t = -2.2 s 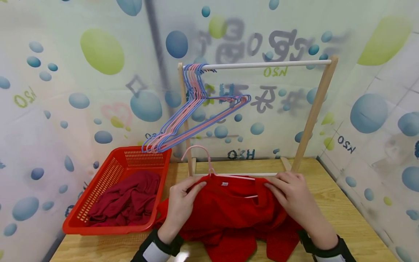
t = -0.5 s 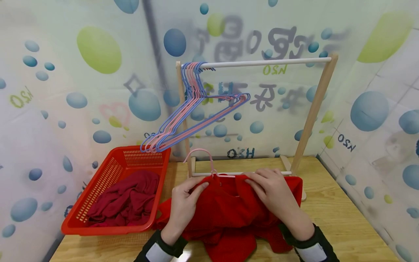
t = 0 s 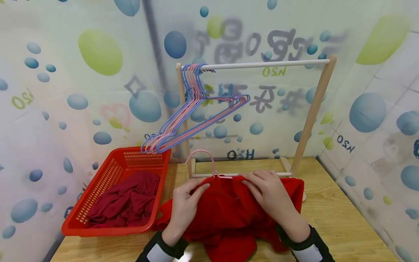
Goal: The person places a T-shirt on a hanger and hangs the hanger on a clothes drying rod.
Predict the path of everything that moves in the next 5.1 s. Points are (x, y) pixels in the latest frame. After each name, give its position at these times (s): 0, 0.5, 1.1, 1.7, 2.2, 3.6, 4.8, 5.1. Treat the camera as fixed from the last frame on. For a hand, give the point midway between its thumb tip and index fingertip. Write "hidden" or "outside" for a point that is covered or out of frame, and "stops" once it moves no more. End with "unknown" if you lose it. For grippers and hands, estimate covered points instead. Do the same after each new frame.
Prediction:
pink hanger: (216, 176) (217, 177) (218, 177) (222, 177) (226, 177) (249, 177) (246, 178) (244, 179)
left hand: (216, 182) (217, 182) (218, 182) (221, 182) (225, 184) (181, 200) (202, 195) (200, 196)
right hand: (248, 181) (245, 181) (244, 181) (245, 181) (246, 182) (263, 181) (259, 183) (256, 183)

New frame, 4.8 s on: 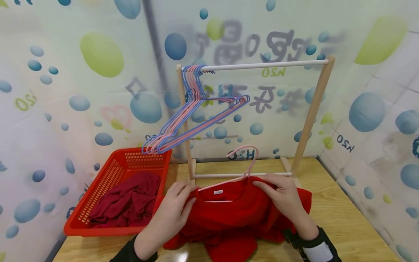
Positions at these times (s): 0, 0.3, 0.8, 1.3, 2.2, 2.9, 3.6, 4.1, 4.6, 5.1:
pink hanger: (246, 178) (244, 178) (238, 178) (236, 178) (230, 176) (235, 177) (234, 178) (228, 177) (224, 177) (232, 179)
left hand: (203, 194) (201, 196) (198, 195) (195, 196) (192, 195) (195, 195) (205, 192) (199, 191) (196, 190) (202, 192)
right hand: (259, 182) (256, 182) (267, 183) (284, 187) (315, 189) (284, 189) (285, 191) (298, 187) (316, 192) (293, 189)

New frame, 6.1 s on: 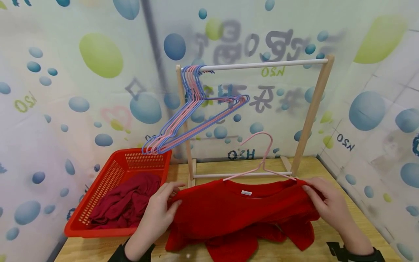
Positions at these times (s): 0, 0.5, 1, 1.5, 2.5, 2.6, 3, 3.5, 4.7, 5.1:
bright red T-shirt: (240, 215) (243, 213) (249, 206) (263, 192) (283, 176) (285, 173) (296, 165) (302, 156) (299, 167) (301, 167)
pink hanger: (260, 173) (270, 170) (276, 162) (287, 149) (314, 117) (318, 114) (330, 98) (334, 84) (304, 98) (303, 99)
left hand: (190, 193) (185, 194) (189, 183) (193, 183) stops
right hand: (308, 186) (317, 186) (322, 186) (330, 185) (353, 159) (356, 156) (370, 142) (378, 125) (355, 120) (346, 118)

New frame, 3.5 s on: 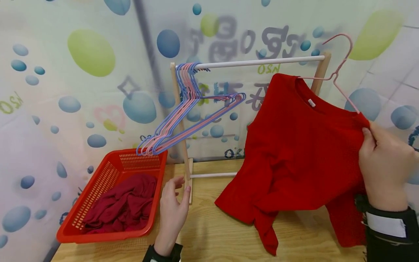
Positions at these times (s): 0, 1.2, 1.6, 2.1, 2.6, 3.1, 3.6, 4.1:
bright red T-shirt: (300, 154) (297, 166) (298, 167) (302, 165) stops
pink hanger: (331, 82) (300, 96) stops
right hand: (375, 123) (352, 118) (343, 115) (286, 113) (219, 127) (189, 128) (182, 124) (186, 123)

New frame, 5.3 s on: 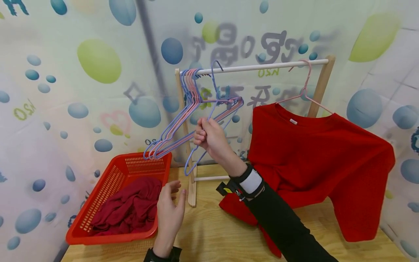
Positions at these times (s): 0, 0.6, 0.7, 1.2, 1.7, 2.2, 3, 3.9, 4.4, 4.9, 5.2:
blue hanger: (211, 124) (223, 141) (225, 144) (233, 157) (239, 169) (245, 180) (241, 184) (248, 188) (250, 193) (253, 194) (255, 195)
left hand: (187, 186) (184, 186) (184, 185) (183, 185) (183, 185) (182, 185) (180, 184) (166, 183) (135, 183) (135, 178) (134, 185)
right hand: (206, 120) (217, 145) (220, 150) (230, 168) (239, 180) (250, 192) (263, 197) (273, 191) (276, 194) (280, 196) (282, 197)

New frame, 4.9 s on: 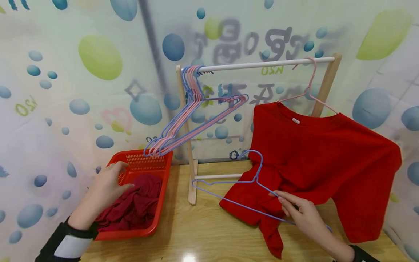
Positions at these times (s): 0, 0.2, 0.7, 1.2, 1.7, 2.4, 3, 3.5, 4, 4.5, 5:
blue hanger: (254, 194) (255, 195) (256, 196) (255, 195) (257, 193) (259, 190) (269, 188) (273, 187) (275, 188) (273, 190) (272, 189)
maroon T-shirt: (137, 203) (137, 203) (135, 202) (134, 202) (131, 200) (129, 194) (170, 176) (199, 177) (215, 196) (219, 209) (222, 211)
right hand: (282, 197) (284, 197) (284, 198) (282, 197) (283, 195) (285, 195) (296, 194) (299, 193) (301, 194) (299, 195) (298, 195)

